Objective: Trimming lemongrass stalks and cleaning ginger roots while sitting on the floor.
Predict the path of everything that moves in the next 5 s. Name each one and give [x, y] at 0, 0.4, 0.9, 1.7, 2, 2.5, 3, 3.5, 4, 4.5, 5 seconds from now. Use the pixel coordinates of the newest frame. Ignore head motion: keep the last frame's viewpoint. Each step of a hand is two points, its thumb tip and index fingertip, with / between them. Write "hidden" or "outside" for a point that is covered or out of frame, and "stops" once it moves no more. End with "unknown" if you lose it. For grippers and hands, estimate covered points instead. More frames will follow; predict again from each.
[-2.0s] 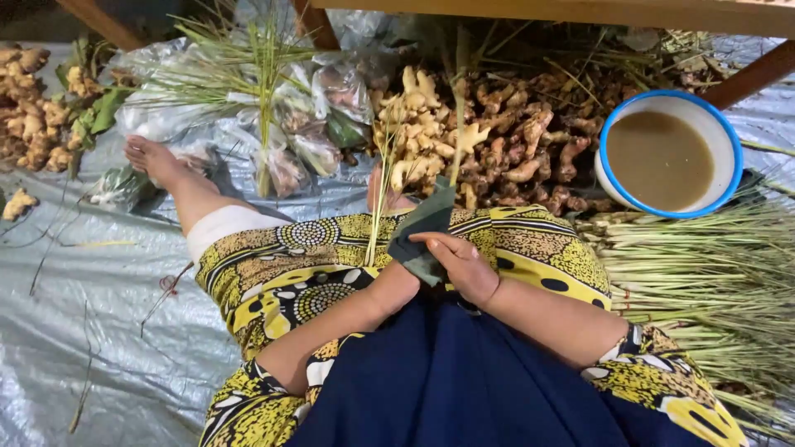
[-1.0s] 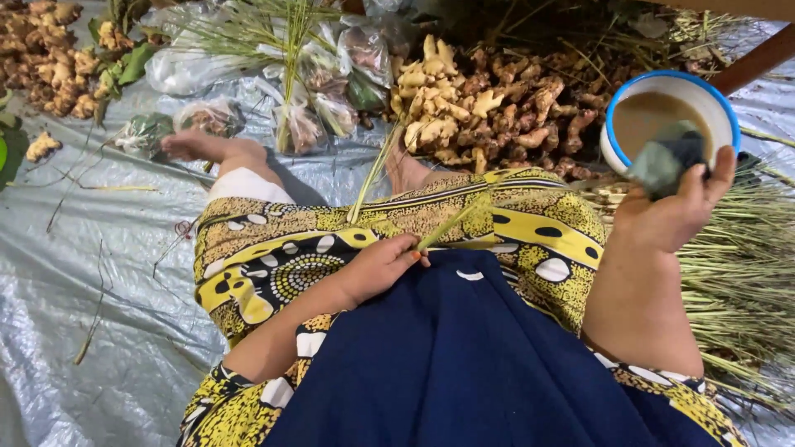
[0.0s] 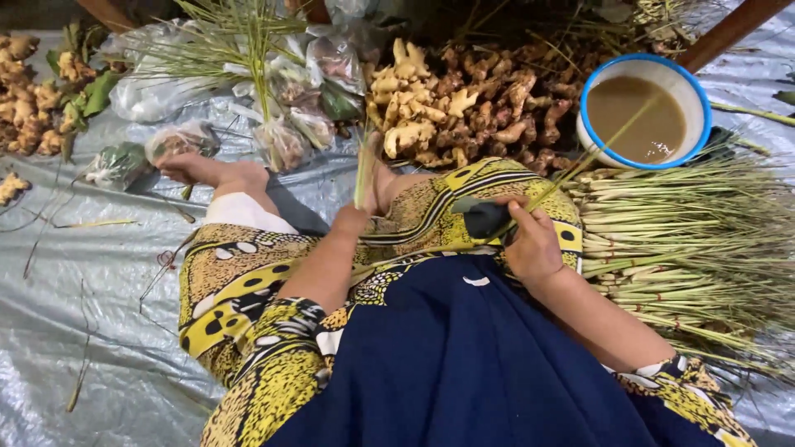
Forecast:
dark green cloth: [484, 217] [517, 201] [542, 217] [548, 192] [506, 126] [469, 120] [430, 170] [435, 176] [439, 134] [542, 74] [479, 100]
single lemongrass stalk: [578, 164] [627, 156] [657, 183] [622, 91] [576, 25] [516, 27] [413, 123] [360, 72] [485, 101] [471, 130] [437, 90]
small bunch of lemongrass stalks: [364, 161] [235, 111] [170, 52] [457, 44] [484, 112] [448, 110] [427, 117] stops
left hand: [362, 207]/[354, 201] [264, 173]/[257, 171] [190, 87]/[191, 90] [453, 101]/[435, 108] [442, 136]/[438, 141] [408, 112]/[406, 101] [411, 91]/[422, 108] [382, 85]/[388, 102] [433, 155]/[433, 172] [414, 167]/[407, 180] [406, 151]/[415, 154]
right hand: [515, 201]/[505, 200] [551, 185]/[540, 182] [580, 209]/[571, 202] [571, 157]/[559, 160] [535, 93]/[508, 100] [486, 95]/[473, 90] [419, 143]/[424, 163] [440, 145]/[438, 149] [460, 116]/[450, 112] [568, 42]/[564, 47] [511, 77]/[493, 83]

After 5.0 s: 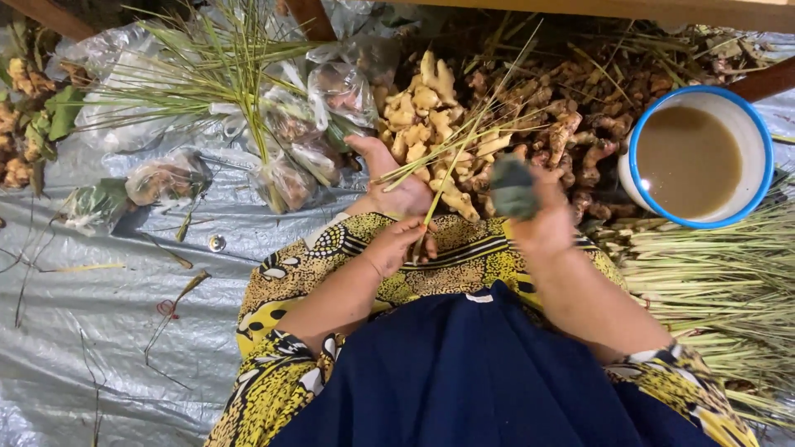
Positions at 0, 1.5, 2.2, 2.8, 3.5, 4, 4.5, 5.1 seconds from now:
dark green cloth: [512, 187] [501, 220] outside [710, 56] [623, 35] [601, 36] [644, 75] [705, 131]
single lemongrass stalk: [457, 155] [427, 120] [777, 7] outside outside outside hidden hidden
left hand: [425, 226]/[434, 227] [465, 192]/[472, 190] [402, 185]/[399, 168] [404, 179]/[400, 166] [406, 179]/[403, 168] [406, 181]/[403, 167] [406, 181]/[403, 168] [406, 184]/[402, 174]
right hand: [552, 165]/[530, 168] [495, 224]/[489, 217] outside [762, 37]/[723, 26] [679, 4]/[633, 12] [636, 2]/[614, 9] outside outside

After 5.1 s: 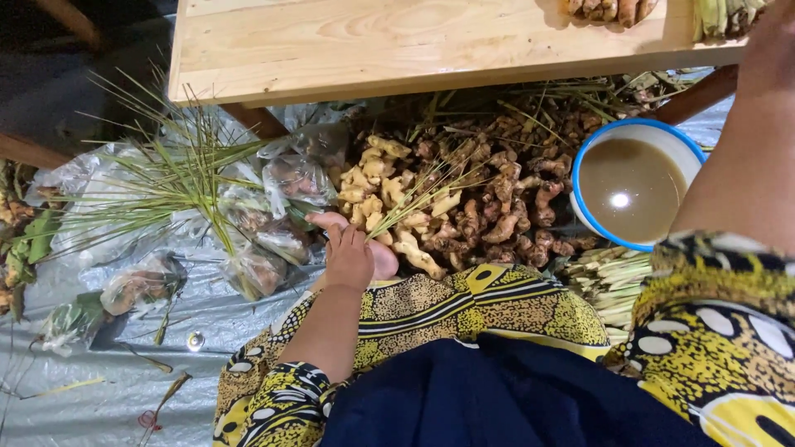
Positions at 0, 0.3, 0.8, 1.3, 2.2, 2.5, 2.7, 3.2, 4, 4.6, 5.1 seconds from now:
dark green cloth: [612, 170] [647, 194] [405, 272] [405, 267] [617, 204] [487, 255] [395, 286] [435, 269] [524, 239] [404, 281] [466, 232]
small bunch of lemongrass stalks: [407, 209] [400, 210] [424, 208] [441, 220] [444, 292] [418, 228] [419, 239] [453, 246] [417, 224] [432, 245] [450, 268]
left hand: [369, 246]/[363, 237] [364, 245]/[361, 237] [414, 290]/[417, 294] [409, 292]/[417, 297] [387, 345]/[387, 357] [385, 321]/[387, 336] [397, 321]/[400, 337] [408, 342]/[408, 342] [391, 324]/[395, 330] [399, 334]/[400, 340] [404, 342]/[403, 352]
right hand: outside/[773, 14] [679, 192]/[664, 167] [388, 298]/[393, 267] [403, 284]/[402, 267] [658, 195]/[643, 186] [485, 265]/[479, 234] [399, 289]/[395, 287] [441, 255]/[432, 263] [547, 233]/[537, 215] [418, 287]/[412, 275] [488, 218]/[477, 215]

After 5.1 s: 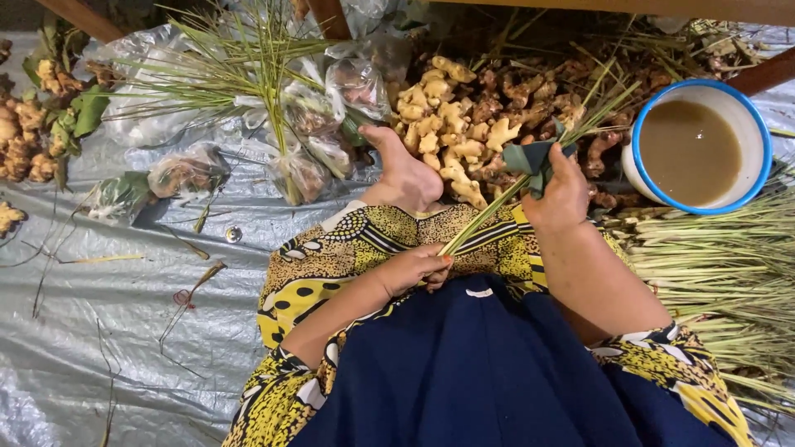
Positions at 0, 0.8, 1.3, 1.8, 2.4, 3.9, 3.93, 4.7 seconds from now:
dark green cloth: [533, 161] [692, 140] [460, 193] [516, 150] [522, 167] [445, 233] [444, 237] [453, 229]
small bunch of lemongrass stalks: [512, 192] [486, 160] [500, 196] [496, 199] [439, 137] [432, 149] [408, 150] [343, 151]
left hand: [449, 258]/[446, 267] [435, 251]/[442, 251] [441, 255]/[436, 263] [434, 257]/[431, 263] [422, 229]/[424, 241] [407, 205]/[410, 196] [413, 202]/[416, 193] [362, 150]/[377, 160]
right hand: [561, 149]/[550, 146] [689, 147]/[684, 135] [468, 194]/[484, 193] [530, 152]/[547, 163] [543, 167]/[515, 171] [445, 224]/[439, 216] [440, 229]/[435, 222] [449, 220]/[441, 196]

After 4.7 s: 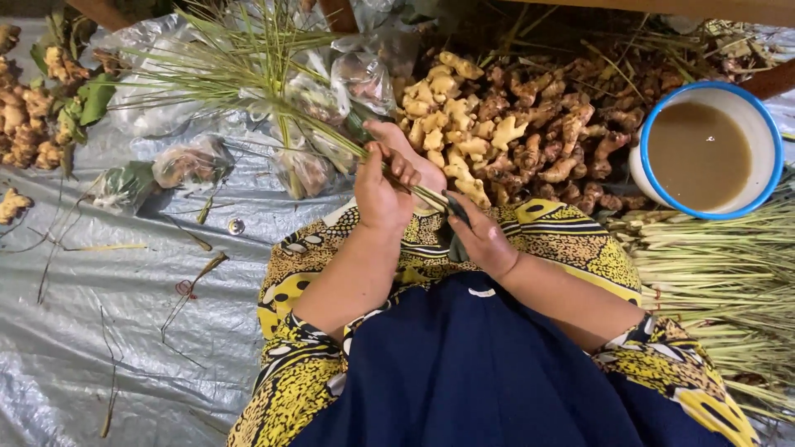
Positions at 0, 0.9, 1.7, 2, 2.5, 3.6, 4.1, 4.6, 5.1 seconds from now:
dark green cloth: [457, 226] [461, 224] outside outside outside [505, 153] [496, 163] [486, 174] [448, 207]
small bunch of lemongrass stalks: [348, 145] [383, 111] hidden hidden hidden hidden hidden hidden hidden
pale knobby ginger root: [466, 181] [466, 181] [466, 181] [466, 181] [466, 181] [466, 181] [466, 181] [466, 161] [423, 183]
left hand: [367, 145]/[382, 155] [417, 136]/[431, 157] [413, 173]/[403, 156] [416, 180]/[404, 159] [415, 181]/[403, 161] [409, 183]/[400, 168] [408, 186]/[398, 169] [406, 183]/[398, 170] [426, 195]/[422, 184]
right hand: [453, 217]/[445, 192] [451, 225]/[452, 205] outside outside outside [515, 154]/[522, 142] [461, 195]/[478, 180] [473, 181]/[480, 179] [439, 201]/[439, 191]

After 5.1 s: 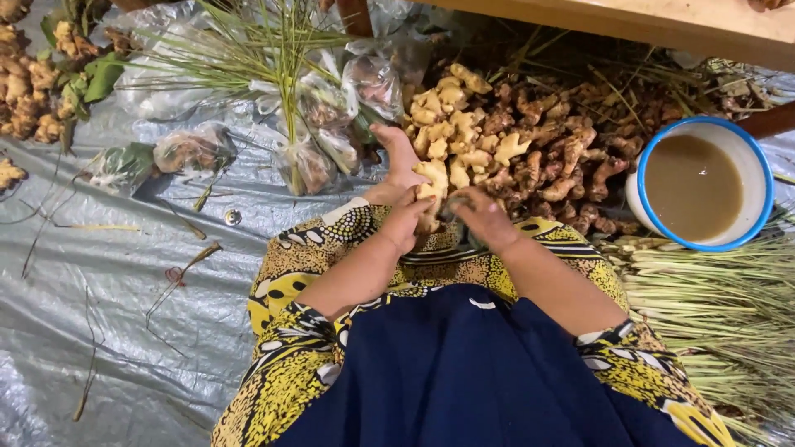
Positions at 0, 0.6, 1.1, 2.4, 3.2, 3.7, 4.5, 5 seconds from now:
dark green cloth: [455, 214] [439, 191] [499, 172] [479, 185] [474, 190] [460, 207] [462, 208] [441, 199]
pale knobby ginger root: [431, 189] [446, 232] [458, 224] [450, 225] [469, 222] [451, 224] [418, 199] [437, 240]
left hand: [431, 201]/[428, 190] [447, 234]/[448, 214] [450, 238]/[453, 217] [450, 224]/[449, 212] [465, 238]/[456, 216] [459, 224]/[447, 226] [423, 209]/[423, 193] [443, 247]/[442, 220]
right hand: [447, 207]/[447, 197] [455, 199]/[445, 171] [506, 174]/[499, 163] [488, 194]/[483, 200] [478, 187]/[474, 195] [469, 199]/[458, 200] [458, 213]/[443, 218] [451, 213]/[441, 183]

